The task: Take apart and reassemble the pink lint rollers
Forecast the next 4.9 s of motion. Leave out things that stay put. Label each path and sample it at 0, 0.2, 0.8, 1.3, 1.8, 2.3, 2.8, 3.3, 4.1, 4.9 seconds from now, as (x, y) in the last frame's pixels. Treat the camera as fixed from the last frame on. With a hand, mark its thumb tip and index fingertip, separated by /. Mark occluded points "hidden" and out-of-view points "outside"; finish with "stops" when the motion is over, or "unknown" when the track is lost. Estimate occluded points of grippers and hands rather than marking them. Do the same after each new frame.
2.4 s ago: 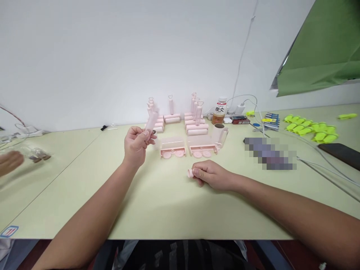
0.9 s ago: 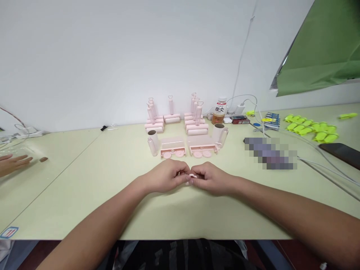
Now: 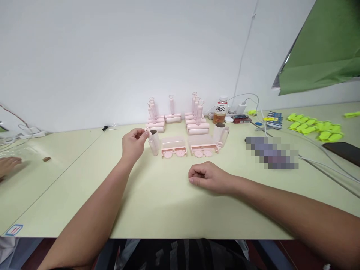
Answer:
pink hanging-loop cap: (148, 132) (148, 133) (150, 139) stops
pink lint roller frame: (173, 116) (173, 116) (173, 116) (173, 116) (173, 116) (173, 116) (174, 115) (196, 97) (170, 149) (162, 144)
translucent lint roller cover: (173, 119) (173, 119) (173, 119) (173, 119) (173, 119) (173, 119) (174, 119) (205, 99) (208, 132) (213, 159)
white adhesive roll: hidden hidden hidden hidden hidden hidden hidden hidden (178, 143) (167, 135)
translucent pink handle tube: (172, 106) (172, 106) (172, 106) (172, 106) (172, 106) (172, 106) (173, 109) (177, 94) hidden hidden
pink hanging-loop cap: (172, 97) (172, 97) (172, 97) (172, 97) (172, 97) (167, 96) (161, 94) (154, 92) hidden hidden
left hand: (147, 132)/(147, 134) (148, 134)/(148, 137) (147, 149)/(145, 149) (152, 151)/(148, 150) (141, 121)/(141, 121) (168, 105)/(171, 93) (171, 105)/(173, 101) (154, 92)/(149, 92) (170, 157)/(167, 158) (166, 150)/(162, 153)
right hand: (190, 181)/(192, 183) (190, 182)/(192, 183) (190, 182)/(192, 184) (191, 183)/(192, 184) (190, 183)/(191, 185) (190, 185)/(190, 185) (190, 186)/(189, 187) (201, 149)/(200, 142) (210, 148)/(208, 133) (225, 161)/(211, 152)

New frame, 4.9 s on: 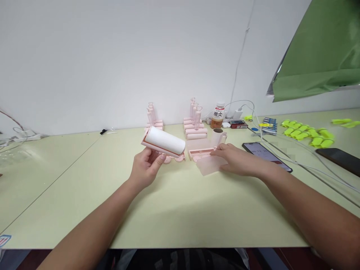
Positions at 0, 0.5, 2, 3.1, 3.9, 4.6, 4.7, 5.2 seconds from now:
pink lint roller frame: (161, 149) (162, 149) (173, 186) (186, 180) hidden hidden hidden hidden
translucent lint roller cover: (211, 164) (206, 161) (207, 158) stops
white adhesive roll: (166, 140) (166, 141) (199, 171) (207, 154) (198, 177) (199, 181) (199, 181) (198, 176)
pink round end disc: hidden hidden (185, 165) (201, 145) (186, 176) (186, 180) (186, 180) (182, 172)
pink hanging-loop cap: hidden hidden hidden (144, 192) (139, 179) stops
left hand: (165, 155)/(161, 158) (166, 155)/(160, 159) (190, 177)/(189, 164) (189, 209)/(188, 211) (185, 181)/(188, 169) (184, 186)/(191, 179) (183, 186)/(191, 178) (181, 178)/(182, 168)
right hand: (223, 166)/(209, 157) (215, 166)/(205, 156) (193, 183)/(189, 166) (199, 165)/(199, 155) (199, 189)/(196, 181) (200, 194)/(196, 186) (199, 194)/(196, 186) (196, 187)/(194, 179)

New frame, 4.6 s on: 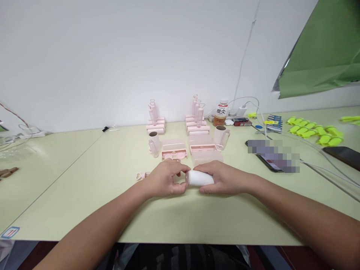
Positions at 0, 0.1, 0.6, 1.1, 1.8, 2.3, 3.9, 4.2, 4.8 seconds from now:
white adhesive roll: (200, 178) (200, 178) (200, 173) (202, 177) (185, 152) stops
pink round end disc: (187, 178) (187, 178) (183, 169) hidden hidden (203, 181) hidden (199, 172) (199, 171)
pink round end disc: hidden hidden hidden hidden (221, 175) (222, 189) hidden hidden hidden
left hand: (186, 183)/(193, 176) (184, 183)/(192, 176) (182, 176)/(184, 166) (190, 184)/(192, 163) (177, 157)/(171, 147) stops
right hand: (201, 191)/(198, 183) (201, 191)/(197, 183) (198, 185)/(195, 176) (204, 185)/(195, 181) (201, 155)/(201, 163) (204, 177)/(200, 173) unknown

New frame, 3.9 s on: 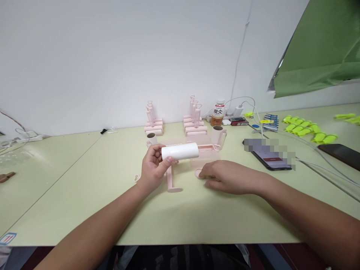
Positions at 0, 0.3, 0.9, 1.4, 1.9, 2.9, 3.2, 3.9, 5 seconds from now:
pink lint roller frame: (170, 180) (170, 180) (170, 180) (170, 180) (173, 188) (188, 177) (198, 191) (191, 196) (197, 189)
white adhesive roll: (180, 151) (179, 151) (181, 153) (183, 153) (215, 144) (226, 148) (229, 149) stops
translucent pink handle tube: hidden hidden hidden hidden hidden (171, 172) (173, 176) (178, 185) (164, 182)
left hand: (174, 157)/(167, 149) (174, 157)/(166, 149) (175, 158)/(168, 150) (176, 159)/(169, 151) (182, 172)/(181, 164) (180, 181)/(181, 173) (188, 189)/(183, 184) (181, 191)/(173, 190) (173, 202)/(174, 193)

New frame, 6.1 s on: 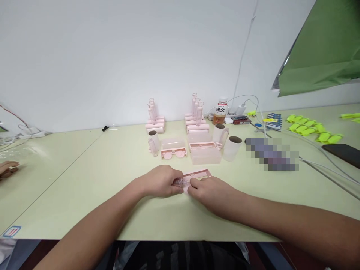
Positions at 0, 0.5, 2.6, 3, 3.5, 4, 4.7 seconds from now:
pink lint roller frame: (196, 176) (195, 174) (210, 167) stops
translucent pink handle tube: (179, 182) (187, 183) (241, 150) (242, 153) (239, 154) stops
pink hanging-loop cap: hidden hidden (176, 170) (182, 172) (180, 169) (198, 186) (248, 139)
left hand: (180, 190)/(174, 188) (186, 190)/(193, 183) (187, 176)/(179, 175) (190, 176)/(183, 178) (189, 174)/(186, 172) (206, 194)/(203, 182) (197, 181)/(198, 172)
right hand: (203, 193)/(195, 195) (204, 181)/(199, 183) (232, 158)/(238, 161) (240, 160)/(247, 163) (246, 154)/(255, 159) (200, 185)/(207, 188) (246, 143)/(253, 141)

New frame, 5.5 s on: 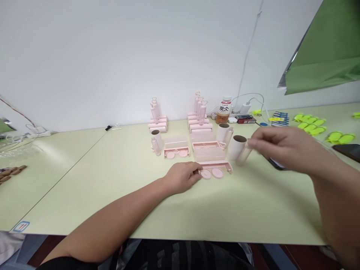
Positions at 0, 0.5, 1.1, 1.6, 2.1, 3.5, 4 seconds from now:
pink lint roller with cover: hidden (197, 114) (197, 114) (198, 114) (198, 115) (181, 118) (189, 108)
left hand: (201, 176)/(202, 172) (199, 176)/(203, 167) (180, 136)/(180, 131) (197, 105)/(200, 95) (204, 108)/(203, 107) (178, 99)/(177, 100) (189, 81)/(182, 85)

